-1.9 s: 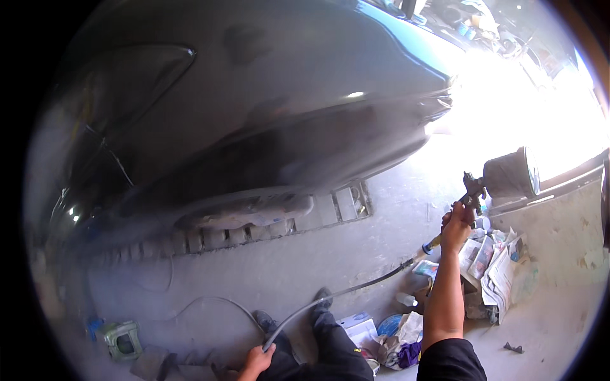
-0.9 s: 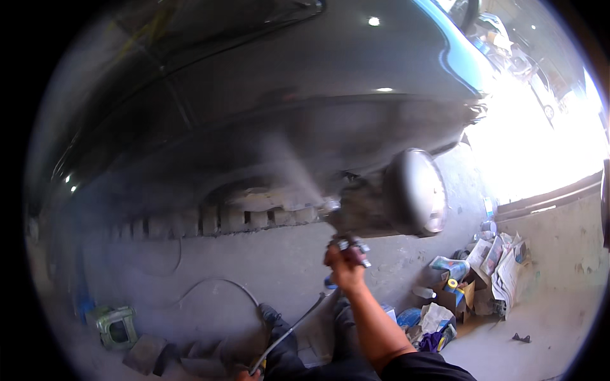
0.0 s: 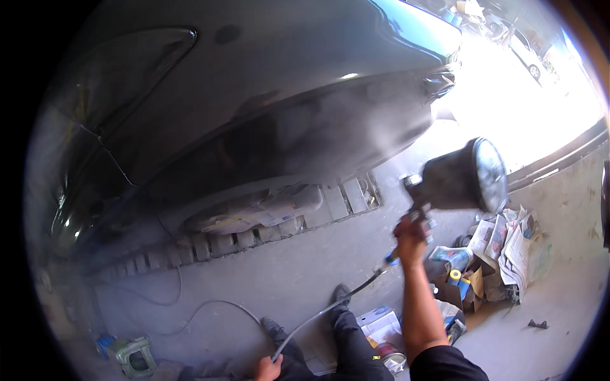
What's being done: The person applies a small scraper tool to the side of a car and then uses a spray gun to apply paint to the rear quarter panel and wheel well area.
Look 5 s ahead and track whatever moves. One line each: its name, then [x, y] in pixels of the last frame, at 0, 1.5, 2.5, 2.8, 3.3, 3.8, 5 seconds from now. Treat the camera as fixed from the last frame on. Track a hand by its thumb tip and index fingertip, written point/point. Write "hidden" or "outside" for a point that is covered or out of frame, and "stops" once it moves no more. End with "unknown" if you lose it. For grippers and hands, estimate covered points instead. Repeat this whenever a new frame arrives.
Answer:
metal spray gun with paint cup: [446, 187] [405, 202] [322, 289] [391, 231] [302, 268] [397, 214] [264, 260]
gray air hose: [297, 328] [320, 329] [278, 346] [280, 334] [265, 348] [269, 331] [253, 342]
left hand: [282, 356]/[274, 364] [295, 355]/[288, 356] [260, 362]/[252, 366] [264, 355]/[258, 360] [248, 372]/[243, 376] [256, 359]/[251, 365] [244, 363]/[242, 366]
right hand: [403, 219]/[400, 226] [383, 241]/[383, 242] [312, 289]/[312, 284] [359, 256]/[356, 252] [270, 296]/[272, 294] [361, 242]/[360, 241] [249, 284]/[247, 278]

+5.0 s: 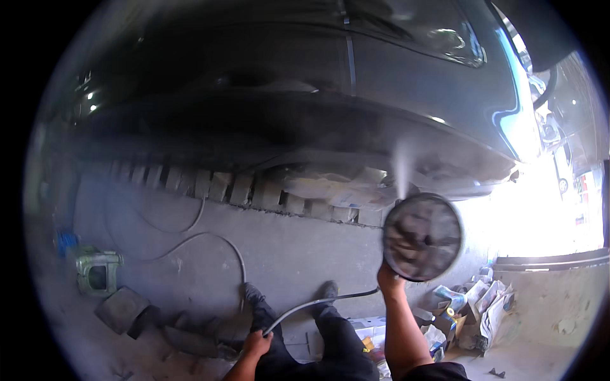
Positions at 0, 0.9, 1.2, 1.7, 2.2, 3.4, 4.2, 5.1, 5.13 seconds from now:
metal spray gun with paint cup: [420, 236] [238, 207] [232, 205] [265, 219] [235, 215] [396, 247] [350, 254] [371, 264] [340, 267]
gray air hose: [290, 311] [267, 310] [262, 309] [265, 313] [263, 309] [257, 313] [250, 317] [252, 310] [251, 310]
left hand: [271, 332]/[262, 335] [257, 333]/[252, 330] [253, 334]/[248, 331] [255, 334]/[250, 330] [251, 331]/[247, 328] [227, 340]/[218, 340] [221, 345]/[213, 342] [225, 336]/[220, 336] [224, 336]/[219, 335]
right hand: [384, 252]/[387, 246] [261, 225]/[263, 216] [256, 221]/[256, 211] [279, 236]/[279, 223] [256, 232]/[255, 217] [359, 252]/[358, 255] [327, 263]/[327, 260] [351, 265]/[357, 256] [338, 269]/[344, 256]

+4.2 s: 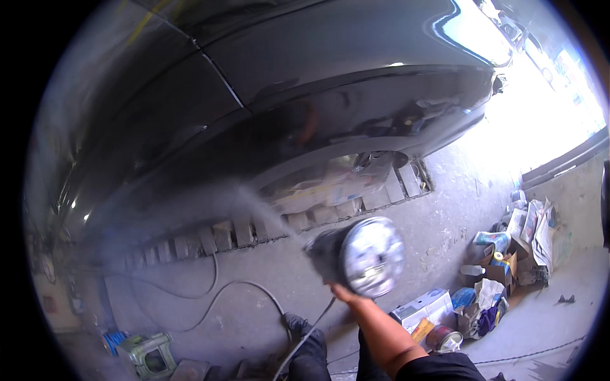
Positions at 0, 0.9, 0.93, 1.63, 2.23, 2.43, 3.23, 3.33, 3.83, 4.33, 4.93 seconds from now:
metal spray gun with paint cup: [353, 256] [371, 263] [338, 280] [303, 323] [301, 244] [428, 269] [482, 301] [482, 293] [492, 229] [520, 178] [528, 145]
gray air hose: [297, 347] [292, 342] [291, 342] [273, 344] [280, 336] [283, 330] [318, 322] [319, 326] [345, 301] [382, 273] [431, 264]
left hand: outside [275, 375]/[271, 376] [274, 375]/[270, 375] [259, 360]/[254, 358] [259, 361]/[254, 360] [260, 358]/[256, 359] [292, 353]/[281, 351] [301, 360]/[290, 358] [331, 359]/[318, 359] [366, 319]/[356, 324] [443, 307]/[441, 309]
right hand: [331, 275]/[332, 272] [349, 273]/[352, 261] [337, 283]/[336, 267] [317, 338]/[309, 310] [309, 290]/[310, 275] [374, 295]/[372, 293] [449, 311]/[446, 303] [453, 305]/[449, 298] [477, 252]/[472, 243] [508, 207]/[508, 200] [514, 163]/[514, 161]

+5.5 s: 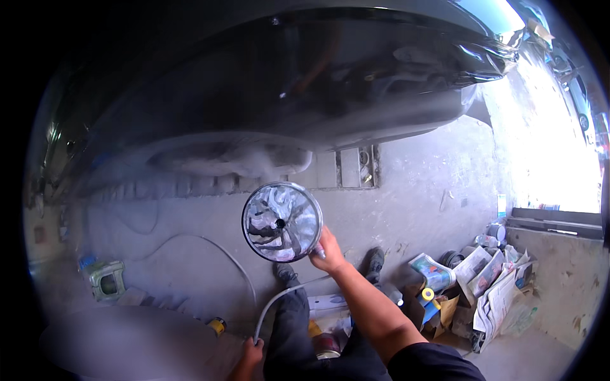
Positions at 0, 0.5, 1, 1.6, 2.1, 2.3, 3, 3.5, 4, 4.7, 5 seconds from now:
metal spray gun with paint cup: [284, 223] [511, 200] [356, 242] [492, 195] [357, 218] [293, 230] [473, 190] [340, 214] [459, 195] [432, 191] [445, 187]
gray air hose: [273, 300] [323, 275] [295, 299] [320, 276] [302, 288] [292, 288] [324, 275] [307, 280] [321, 266] stops
left hand: [263, 340]/[258, 341] [310, 319]/[301, 321] [288, 331]/[282, 334] [302, 322]/[293, 320] [297, 331]/[285, 320] [293, 332]/[280, 319] [301, 318]/[296, 305] [293, 316]/[289, 302] [290, 313]/[287, 299] [287, 310]/[284, 298] [283, 310]/[281, 298]
right hand: [312, 243]/[313, 224] [464, 210]/[466, 208] [365, 232]/[370, 217] [447, 206]/[447, 210] [361, 221]/[361, 209] [316, 238]/[318, 220] [435, 198]/[435, 202] [338, 226]/[342, 212] [421, 198]/[425, 197] [400, 201]/[402, 198] [411, 196]/[414, 194]

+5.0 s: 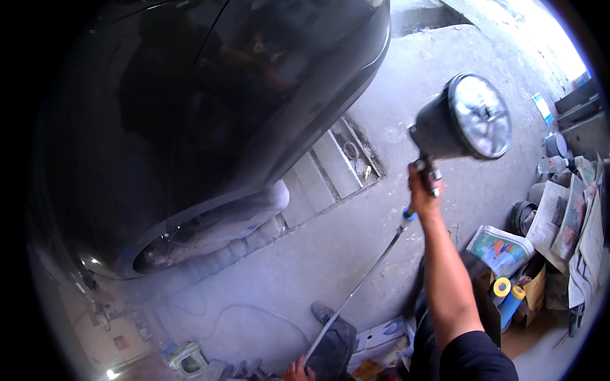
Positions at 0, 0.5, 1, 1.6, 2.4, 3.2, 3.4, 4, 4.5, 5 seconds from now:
metal spray gun with paint cup: [453, 129] [354, 184] [440, 136] [415, 141] [338, 171] [328, 182] [332, 196] [314, 266] [380, 207] [489, 208]
gray air hose: [341, 307] [325, 327] [329, 308] [319, 309] [320, 323] [318, 330] [317, 331] [290, 359] [313, 357] [321, 349]
left hand: [309, 369]/[303, 357] [302, 367]/[297, 356] [296, 363]/[290, 352] [290, 358]/[283, 348] [285, 357]/[279, 348] [285, 361]/[278, 352] [286, 367]/[280, 359] [281, 376]/[274, 371] outside outside
right hand: [409, 172]/[413, 167] [343, 230]/[343, 221] [399, 174]/[402, 175] [382, 183]/[384, 183] [339, 215]/[340, 216] [329, 226]/[330, 229] [333, 239]/[332, 235] [283, 301]/[283, 293] [358, 261]/[364, 249] [434, 301]/[429, 291]

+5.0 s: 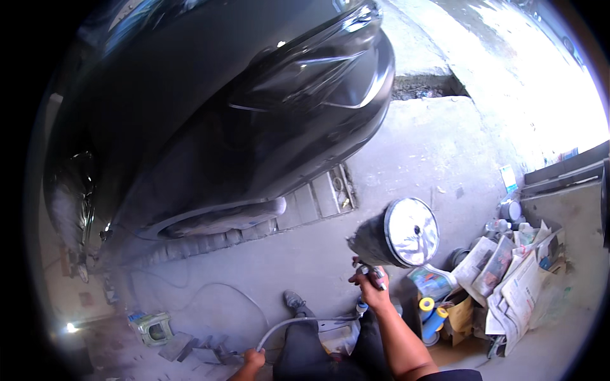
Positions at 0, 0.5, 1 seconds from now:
metal spray gun with paint cup: [393, 240] [431, 159] [426, 191]
gray air hose: [288, 322] [318, 297] [334, 264]
left hand: [263, 350]/[258, 353] [298, 336]/[291, 340] [327, 301]/[311, 294]
right hand: [358, 276]/[356, 271] [409, 208]/[401, 203] [409, 214]/[407, 203]

